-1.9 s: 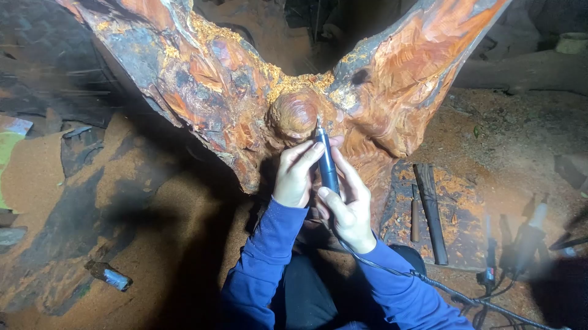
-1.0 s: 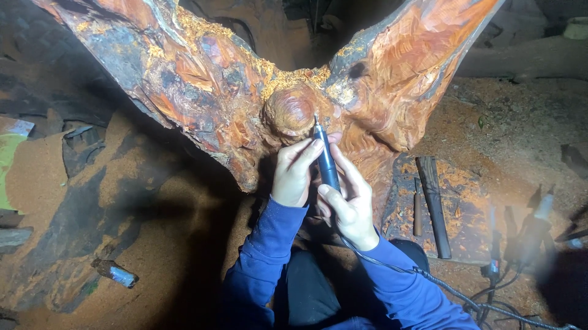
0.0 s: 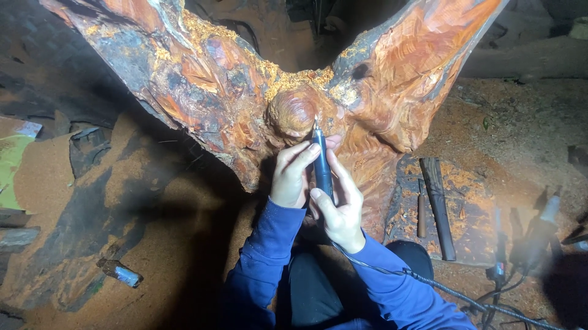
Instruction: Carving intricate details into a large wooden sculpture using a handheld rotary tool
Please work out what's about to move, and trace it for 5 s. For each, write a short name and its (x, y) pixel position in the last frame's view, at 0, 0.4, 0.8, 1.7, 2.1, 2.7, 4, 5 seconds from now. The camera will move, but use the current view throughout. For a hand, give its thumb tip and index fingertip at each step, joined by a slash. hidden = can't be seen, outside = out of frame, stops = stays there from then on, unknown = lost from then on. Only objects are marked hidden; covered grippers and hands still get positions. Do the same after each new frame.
dark blue corded rotary carving tool: (322, 171) (322, 171) (321, 170) (320, 171) (320, 170) (317, 172) (316, 173) (372, 231)
left hand: (323, 144)/(333, 140) (321, 145)/(333, 141) (320, 145)/(333, 141) (318, 147)/(331, 143) (319, 147)/(333, 144) (320, 146)/(332, 145) (319, 148)/(331, 149) (366, 211)/(375, 211)
right hand: (313, 190)/(329, 151) (313, 189)/(330, 153) (313, 188)/(331, 153) (308, 189)/(327, 155) (310, 188)/(329, 154) (308, 188)/(328, 153) (305, 189)/(326, 153) (369, 244)/(374, 217)

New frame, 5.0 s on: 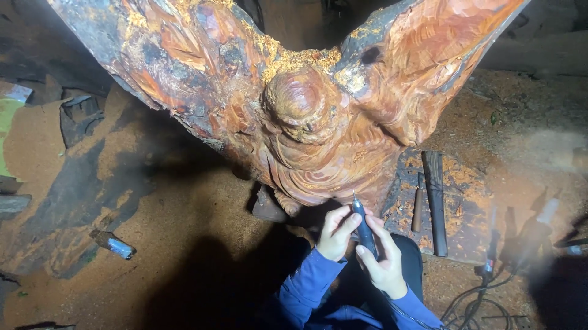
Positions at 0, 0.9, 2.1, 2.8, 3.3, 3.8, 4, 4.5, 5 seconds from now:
dark blue corded rotary carving tool: (365, 235) (330, 195) (330, 186) (340, 182) (344, 186) (338, 178) (341, 179) (344, 199) (338, 204)
left hand: (360, 214)/(369, 214) (318, 171)/(335, 169) (318, 161)/(336, 156) (330, 161)/(346, 155) (335, 165)/(357, 156) (327, 154)/(343, 147) (329, 154)/(345, 149) (333, 180)/(351, 179) (314, 172)/(332, 172)
right hand: (360, 248)/(368, 219) (325, 215)/(330, 179) (325, 205)/(331, 172) (335, 204)/(341, 171) (340, 211)/(347, 174) (331, 199)/(336, 165) (336, 201)/(341, 165) (340, 221)/(345, 185) (342, 223)/(330, 192)

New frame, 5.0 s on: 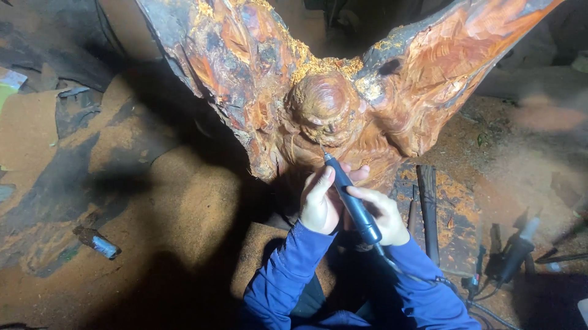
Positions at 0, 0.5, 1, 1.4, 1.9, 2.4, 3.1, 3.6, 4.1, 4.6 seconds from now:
dark blue corded rotary carving tool: (352, 199) (361, 192) (346, 180) (343, 176) (352, 173) (368, 182) (353, 172) (361, 170) (363, 171) (366, 172)
left hand: (331, 167)/(348, 168) (339, 160)/(354, 147) (320, 144)/(339, 141) (320, 137)/(337, 135) (329, 137)/(342, 133) (339, 151)/(355, 147) (326, 132)/(334, 135) (334, 133)/(343, 135) (335, 133)/(346, 133) (328, 137)/(348, 119)
right hand: (355, 217)/(344, 188) (340, 196)/(343, 163) (325, 177)/(329, 154) (325, 173)/(327, 151) (332, 170)/(331, 148) (343, 177)/(346, 155) (329, 164)/(329, 142) (338, 162)/(335, 141) stops

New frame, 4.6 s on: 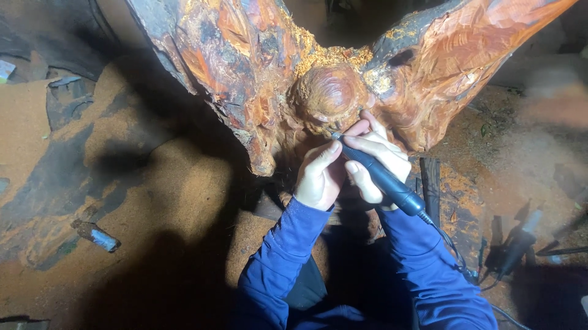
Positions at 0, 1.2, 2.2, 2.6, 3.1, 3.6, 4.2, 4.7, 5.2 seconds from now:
dark blue corded rotary carving tool: (380, 175) (365, 178) (363, 181) (361, 181) (363, 182) (363, 182) (363, 182) (364, 183) (394, 200)
left hand: (340, 137)/(361, 116) (357, 131)/(370, 116) (356, 133)/(371, 116) (354, 132)/(371, 116) (352, 132)/(369, 113) (353, 135)/(373, 119) (349, 136)/(374, 127) (347, 135)/(374, 125) (357, 164)/(376, 157)
right hand: (348, 163)/(346, 140) (350, 173)/(365, 141) (348, 172)/(364, 143) (348, 168)/(362, 140) (349, 170)/(359, 141) (349, 172)/(359, 142) (350, 173)/(357, 142) (349, 174)/(357, 142) (363, 191)/(372, 167)

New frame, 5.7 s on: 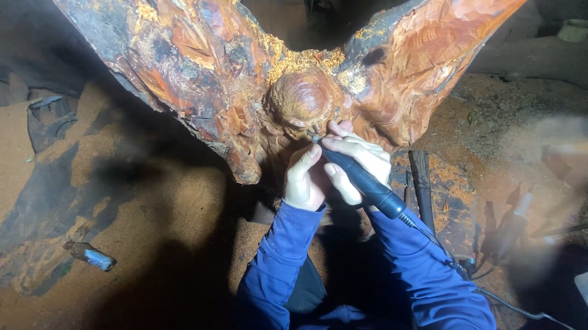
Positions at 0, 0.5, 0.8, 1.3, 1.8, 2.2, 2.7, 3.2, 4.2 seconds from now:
dark blue corded rotary carving tool: (360, 178) (359, 176) (359, 176) (373, 182) (402, 151) (403, 130) stops
left hand: (320, 141)/(339, 132) (323, 141)/(335, 129) (322, 141)/(336, 127) (336, 148)/(347, 135) (364, 132)/(370, 128) (360, 115)/(362, 106) (351, 117)/(351, 107) (352, 114)/(353, 103) (356, 115)/(360, 111)
right hand: (327, 166)/(324, 143) (328, 163)/(326, 141) (328, 163)/(326, 141) (338, 175)/(339, 148) (379, 146)/(361, 122) (375, 133)/(356, 113) (370, 134)/(353, 115) (368, 130)/(352, 115) (371, 129)/(355, 112)

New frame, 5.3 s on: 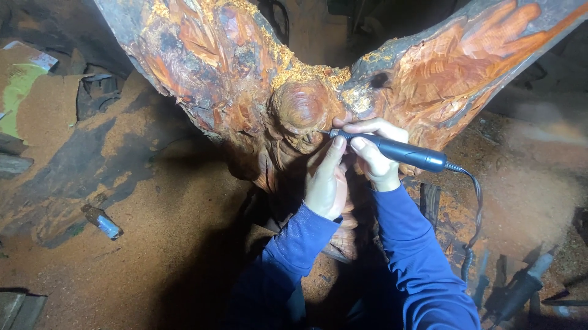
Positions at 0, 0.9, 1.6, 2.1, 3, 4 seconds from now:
dark blue corded rotary carving tool: (390, 149) (392, 141) (398, 141) (396, 142) (398, 142) (338, 238)
left hand: (343, 133)/(348, 125) (348, 130)/(354, 123) (356, 127)/(359, 123) (348, 133)/(353, 126) (357, 125)/(361, 122) (330, 201)/(345, 198)
right hand: (353, 139)/(346, 124) (359, 137)/(346, 121) (367, 134)/(352, 119) (363, 136)/(349, 119) (367, 134)/(355, 118) (345, 245)/(337, 211)

